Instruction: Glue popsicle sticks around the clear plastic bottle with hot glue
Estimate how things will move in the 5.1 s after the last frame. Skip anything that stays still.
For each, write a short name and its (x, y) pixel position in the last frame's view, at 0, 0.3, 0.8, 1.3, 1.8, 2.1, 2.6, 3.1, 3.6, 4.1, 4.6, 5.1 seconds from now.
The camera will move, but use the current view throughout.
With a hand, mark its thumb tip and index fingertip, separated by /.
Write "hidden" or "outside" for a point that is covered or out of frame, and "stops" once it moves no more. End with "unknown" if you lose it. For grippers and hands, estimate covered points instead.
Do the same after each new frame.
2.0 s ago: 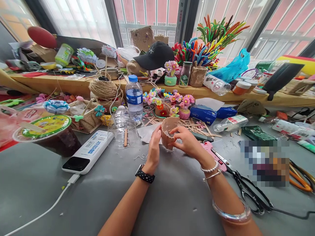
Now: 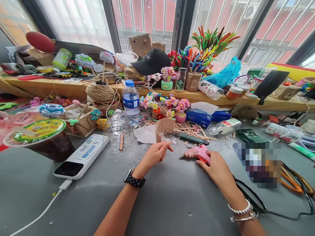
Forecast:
wooden popsicle stick: (174, 158) (173, 156) (175, 158) (180, 158) (181, 157) (183, 157) (183, 158) (183, 159) (183, 158) (184, 158) (184, 156) (184, 155)
pink hot glue gun: (199, 153) (205, 151) (208, 148) (205, 148) (203, 148) (203, 147) (204, 147) (203, 147) (204, 147) (207, 146) stops
left hand: (171, 143)/(173, 153) (175, 155)/(170, 167) (173, 160)/(175, 159) (176, 158)/(179, 159) (174, 160)/(179, 155) (176, 159)/(176, 161) (178, 160)/(176, 160) (177, 164)/(176, 162) (175, 162)/(176, 162) (176, 156)/(176, 158) (176, 154)/(180, 155) (177, 155)/(179, 154)
right hand: (199, 160)/(205, 155) (206, 157)/(211, 154) (209, 156)/(214, 154) (206, 155)/(210, 156) (205, 155)/(209, 154) (206, 154)/(210, 151) (206, 154)/(210, 149) (206, 154)/(209, 149) (205, 153)/(209, 151) (206, 152)/(213, 151) stops

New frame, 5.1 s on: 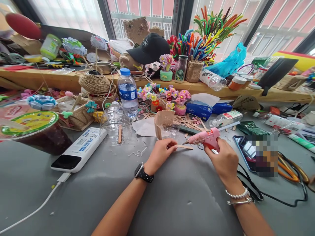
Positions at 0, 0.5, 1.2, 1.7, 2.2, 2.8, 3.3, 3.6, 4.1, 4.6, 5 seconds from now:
right hand: (205, 144)/(211, 142) (203, 144)/(209, 139) (203, 144)/(207, 140) (204, 144)/(207, 138) (205, 144)/(207, 139) (206, 144)/(209, 139) (207, 144)/(208, 139) (207, 143)/(210, 136) (207, 143)/(209, 136) (207, 144)/(210, 135) (208, 143)/(211, 138)

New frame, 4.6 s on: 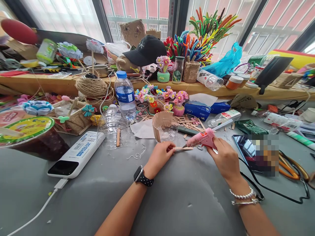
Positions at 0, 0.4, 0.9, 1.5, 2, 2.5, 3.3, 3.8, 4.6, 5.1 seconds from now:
right hand: (206, 144)/(209, 135) (207, 144)/(210, 138) (210, 144)/(210, 137) (210, 144)/(210, 138) (211, 143)/(212, 138) (208, 144)/(214, 139) (212, 143)/(213, 140) (212, 143)/(214, 140) (213, 144)/(215, 138) (215, 144)/(215, 138)

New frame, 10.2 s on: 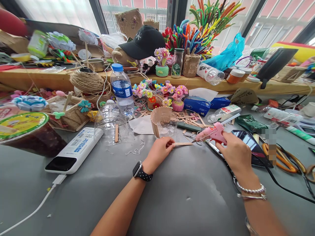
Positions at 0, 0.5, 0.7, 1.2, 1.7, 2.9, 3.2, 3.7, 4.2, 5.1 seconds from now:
wooden popsicle stick: (182, 144) (182, 144) (182, 144) (182, 144) (183, 142) (184, 132) (186, 132) (188, 139) (187, 145) (189, 147)
pink hot glue gun: (213, 132) (213, 133) (213, 133) (213, 133) (215, 132) (206, 137) stops
left hand: (174, 145)/(176, 145) (175, 145)/(176, 146) (175, 145)/(176, 146) (174, 146)/(176, 146) (175, 144)/(175, 145) (170, 137)/(171, 136) (172, 138)/(172, 137) (173, 137)/(172, 140) (180, 145)/(180, 147) (187, 151)/(184, 153)
right hand: (218, 141)/(219, 137) (218, 140)/(219, 136) (218, 140)/(219, 136) (219, 140)/(220, 136) (220, 140)/(221, 136) (205, 143)/(210, 141) (204, 143)/(211, 141) (203, 142)/(211, 145) (196, 147)/(194, 144) (192, 151)/(187, 150)

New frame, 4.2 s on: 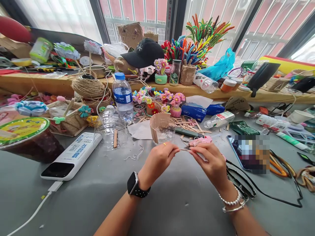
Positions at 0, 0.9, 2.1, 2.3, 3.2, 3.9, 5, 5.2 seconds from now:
clear plastic bottle piece lined with popsicle sticks: (161, 128) (161, 128) (161, 129) (161, 130) (168, 154) (172, 156) (172, 161) (172, 157)
wooden popsicle stick: (186, 150) (187, 151) (196, 149) (192, 148) (186, 140) (187, 133) (184, 156) (184, 155)
left hand: (178, 150)/(178, 151) (185, 156)/(183, 158) (156, 135)/(158, 129) (156, 136)/(157, 135) (168, 137)/(162, 139) (171, 135)/(169, 137) (179, 140)/(173, 136) (178, 143)/(172, 131)
right hand: (194, 152)/(191, 149) (190, 156)/(185, 155) (197, 151)/(198, 151) (196, 150)/(198, 150) (198, 126)/(199, 133) (191, 120)/(195, 126) (181, 134)/(190, 137) (182, 134)/(189, 138)

